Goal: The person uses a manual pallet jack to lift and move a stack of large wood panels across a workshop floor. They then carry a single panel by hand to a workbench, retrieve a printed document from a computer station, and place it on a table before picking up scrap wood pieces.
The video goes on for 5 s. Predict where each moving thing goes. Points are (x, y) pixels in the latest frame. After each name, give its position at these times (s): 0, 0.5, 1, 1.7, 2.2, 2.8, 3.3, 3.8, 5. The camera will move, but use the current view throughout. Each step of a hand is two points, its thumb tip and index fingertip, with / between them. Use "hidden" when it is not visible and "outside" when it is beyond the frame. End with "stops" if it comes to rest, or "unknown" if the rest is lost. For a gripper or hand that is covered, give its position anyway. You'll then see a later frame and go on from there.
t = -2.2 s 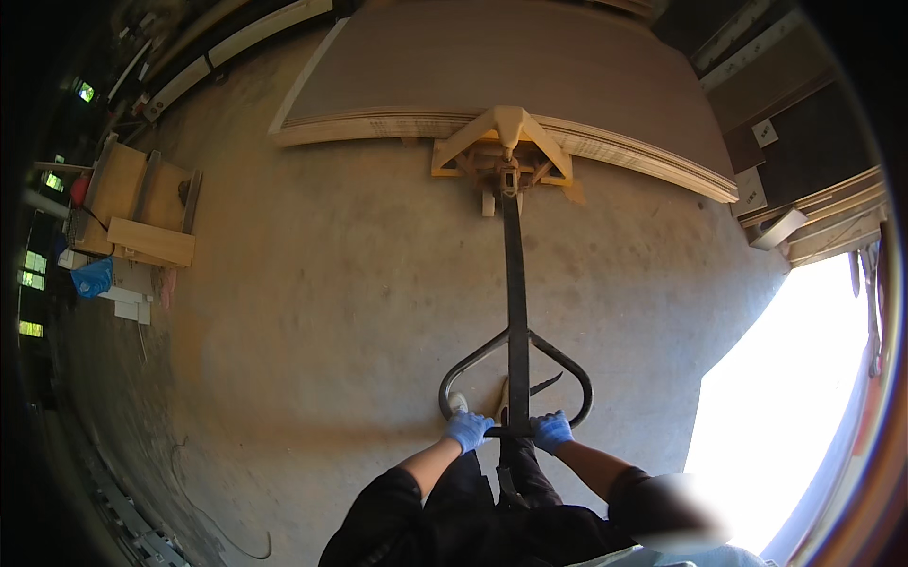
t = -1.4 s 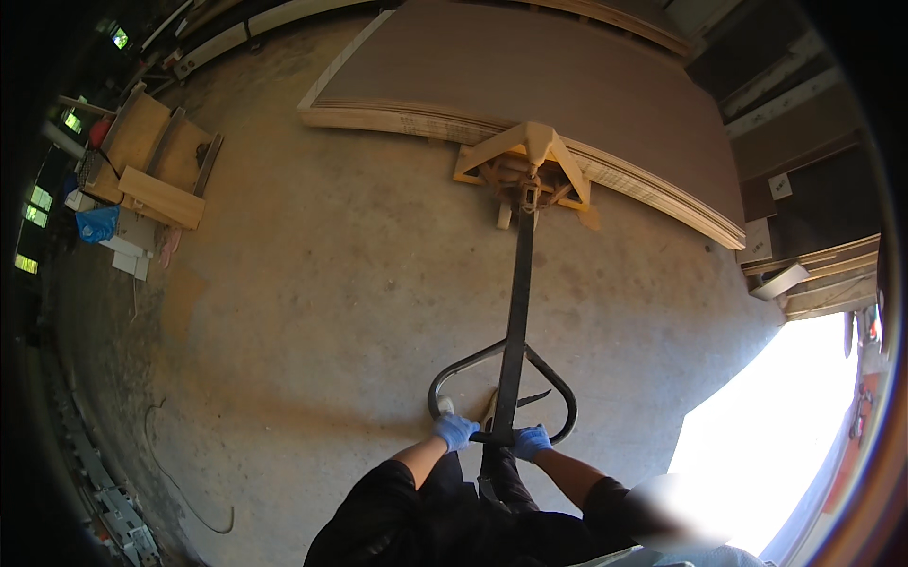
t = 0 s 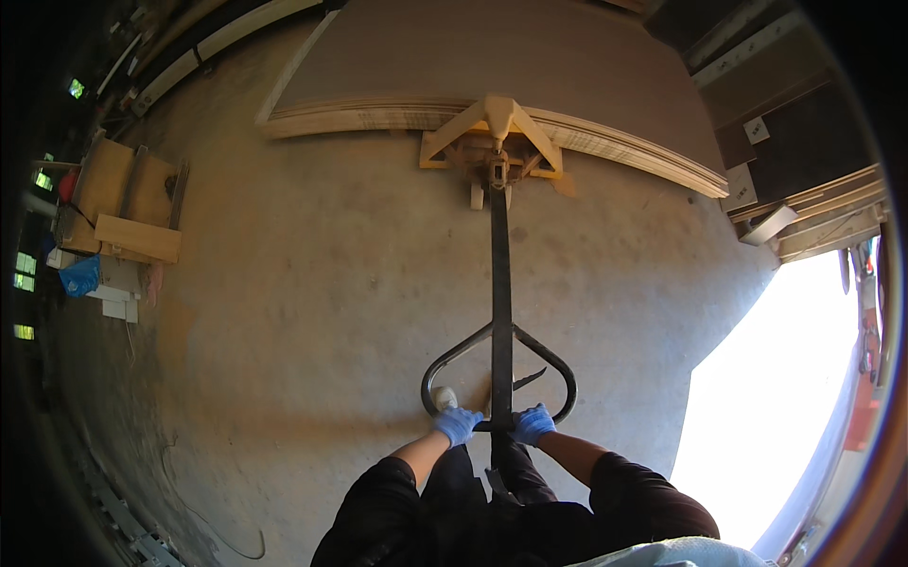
left hand: (476, 430)/(475, 418) (482, 425)/(485, 408) (490, 419)/(486, 406) (489, 423)/(486, 409) (483, 432)/(483, 418) (490, 434)/(490, 417) (494, 417)/(489, 400) (481, 429)/(480, 414) (497, 425)/(492, 408)
right hand: (512, 431)/(520, 421) (525, 426)/(544, 414) (526, 417)/(543, 409) (519, 423)/(534, 412) (511, 432)/(520, 423) (515, 431)/(528, 420) (525, 414)/(543, 405) (508, 430)/(518, 419) (523, 421)/(536, 410)

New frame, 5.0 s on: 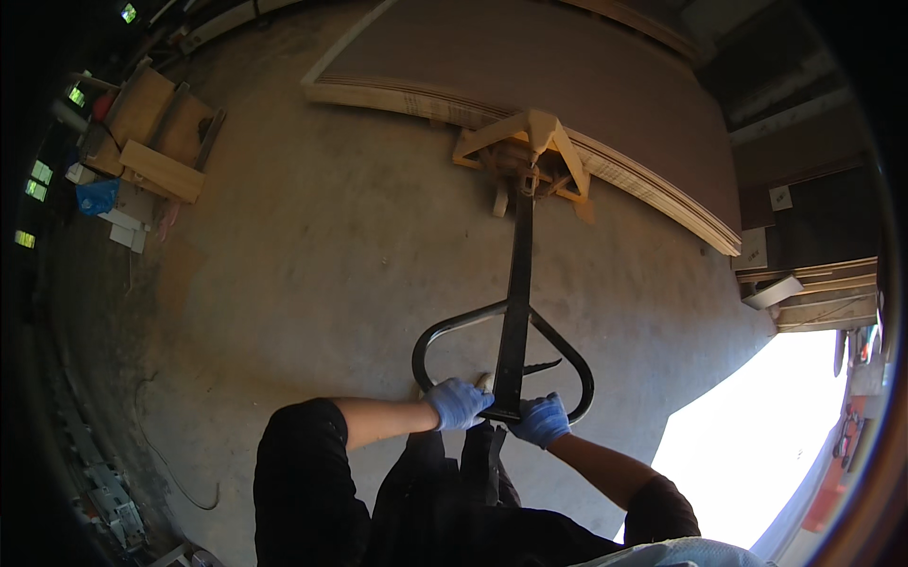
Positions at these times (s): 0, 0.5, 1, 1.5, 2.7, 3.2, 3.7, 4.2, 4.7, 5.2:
yellow pallet jack with black handle: (528, 190) (523, 190) (529, 179) (529, 191) (550, 218) (556, 242) (582, 271) (594, 306) (581, 289) (565, 267)
stack of large brown wood panels: (546, 71) (549, 103) (575, 119) (583, 137) (633, 194) (646, 230) (676, 266) (678, 286) (512, 118) (512, 118)
left hand: (483, 419)/(482, 403) (473, 414)/(471, 403) (511, 357)/(511, 343) (516, 373)/(514, 360) (581, 405)/(577, 389) (598, 425)/(593, 412) (648, 434)/(641, 427) (660, 462)/(663, 462) (583, 487)/(571, 485) (550, 476)/(541, 474)
right hand: (508, 421)/(521, 413) (495, 415)/(501, 410) (552, 366)/(555, 354) (557, 378)/(558, 367) (615, 403)/(614, 387) (631, 423)/(627, 409) (669, 426)/(667, 414) (684, 443)/(690, 432) (751, 335)/(758, 317) (759, 233)/(762, 225)

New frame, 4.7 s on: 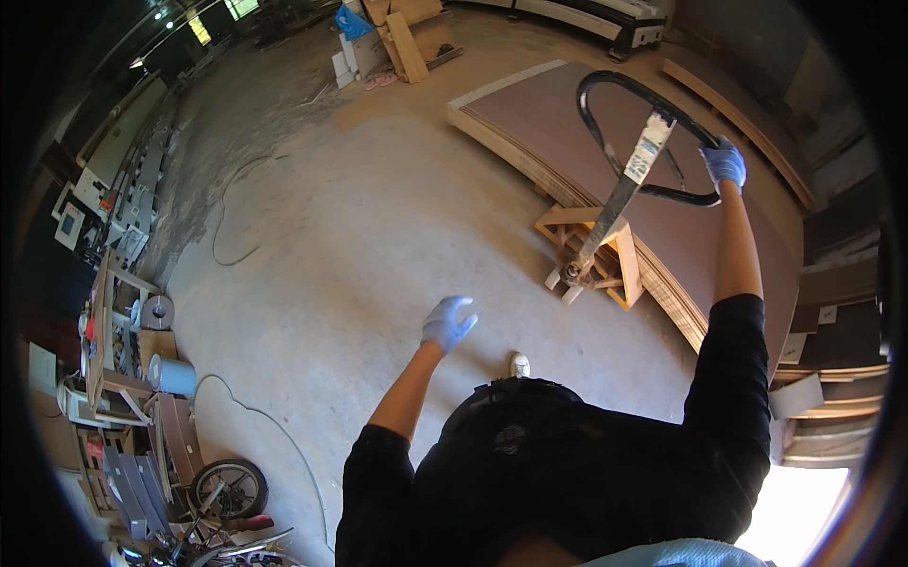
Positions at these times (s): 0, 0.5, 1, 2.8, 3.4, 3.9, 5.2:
yellow pallet jack with black handle: (593, 252) (589, 246) (591, 257) (582, 226) stops
left hand: (470, 319)/(461, 303) (437, 379)/(431, 376) (394, 306)/(395, 312) (409, 227)/(410, 236) (390, 146)/(390, 151) (379, 130)/(379, 136) (446, 60)/(446, 64)
right hand: (698, 147)/(708, 146) (729, 143)/(737, 149) (761, 182)/(775, 189) (556, 239)/(554, 249) (472, 154)/(475, 160) (471, 106)/(474, 109) (507, 50)/(509, 55)

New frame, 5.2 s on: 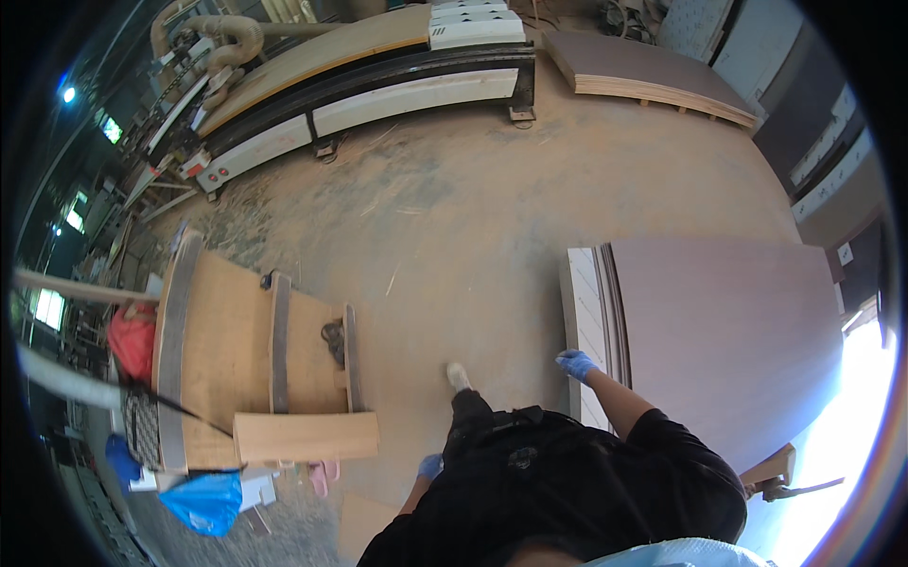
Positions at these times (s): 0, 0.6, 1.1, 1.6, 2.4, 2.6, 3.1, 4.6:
single large brown wood panel: (653, 68) (653, 68) (653, 68) (653, 68) (653, 68) (653, 68) (653, 68) (603, 64)
left hand: (438, 452)/(442, 454) (428, 232)/(424, 235) (498, 188)/(495, 195) (518, 124)/(515, 129) (560, 79)/(558, 83) (551, 82)/(549, 85) (548, 55)/(547, 59) (566, 71)/(565, 76)
right hand: (555, 359)/(557, 359) (560, 316)/(562, 323) (589, 194)/(590, 202) (602, 139)/(602, 145) (619, 86)/(621, 91) (601, 69)/(602, 75) (587, 65)/(586, 71) (594, 86)/(593, 93)

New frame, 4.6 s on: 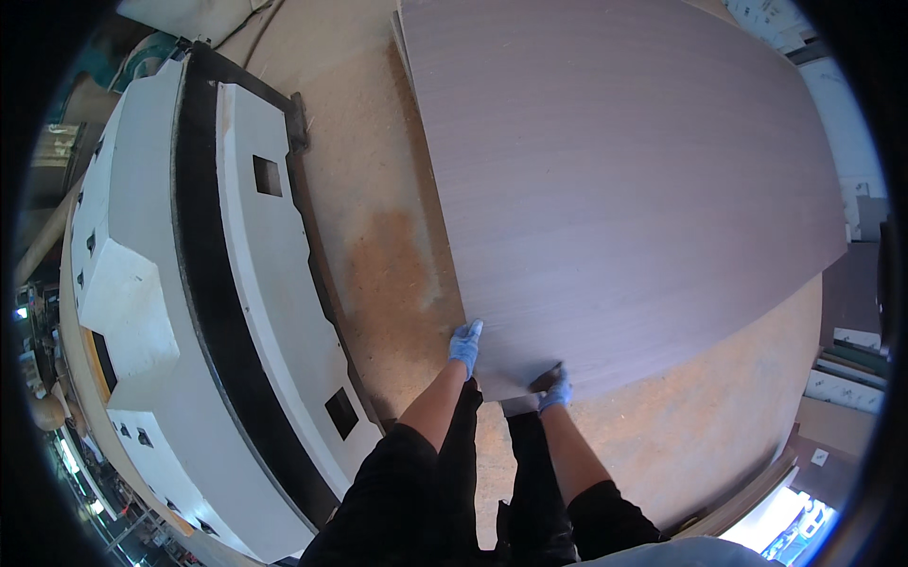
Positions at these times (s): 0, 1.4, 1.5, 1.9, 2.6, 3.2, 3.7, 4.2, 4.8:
single large brown wood panel: (617, 191) (433, 475) (397, 508) (547, 399) (767, 294) (733, 247) (772, 273) (698, 235) (700, 267)
left hand: (480, 321)/(476, 324) outside outside/(264, 563) outside (612, 499)/(582, 493) (840, 389)/(842, 365) (806, 380)/(797, 370) (807, 378)/(792, 383) (810, 362)/(795, 375)
right hand: (563, 367)/(557, 371) outside outside outside (779, 503)/(776, 505) (771, 493)/(766, 494) (846, 369)/(842, 368) (819, 298)/(819, 298) (837, 261)/(828, 264)

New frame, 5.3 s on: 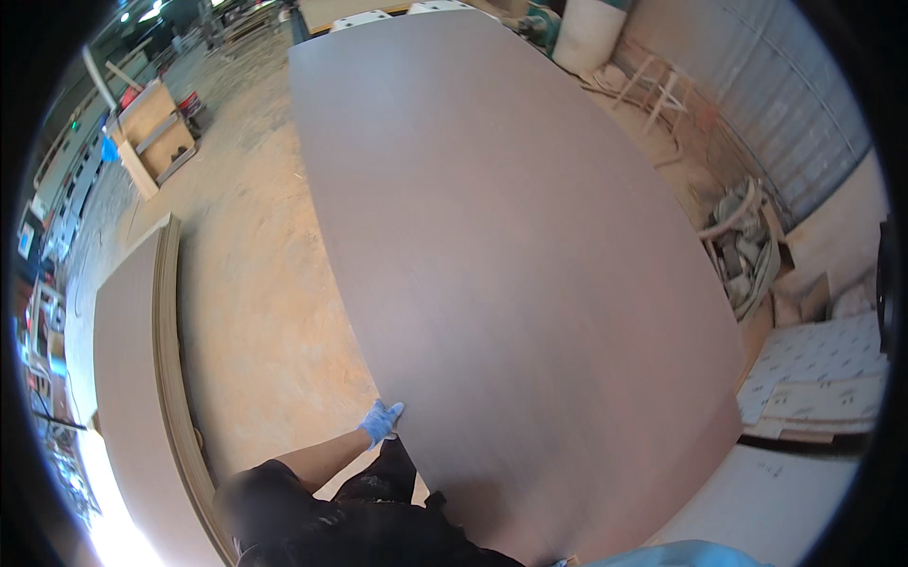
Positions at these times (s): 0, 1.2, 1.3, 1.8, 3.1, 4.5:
single large brown wood panel: (504, 262) hidden hidden (356, 40) (327, 12) (338, 8)
left hand: (404, 403)/(394, 405) (249, 229)/(249, 229) (240, 247)/(240, 250) (222, 262)/(224, 268) (220, 137)/(221, 141) (302, 21)/(301, 21)

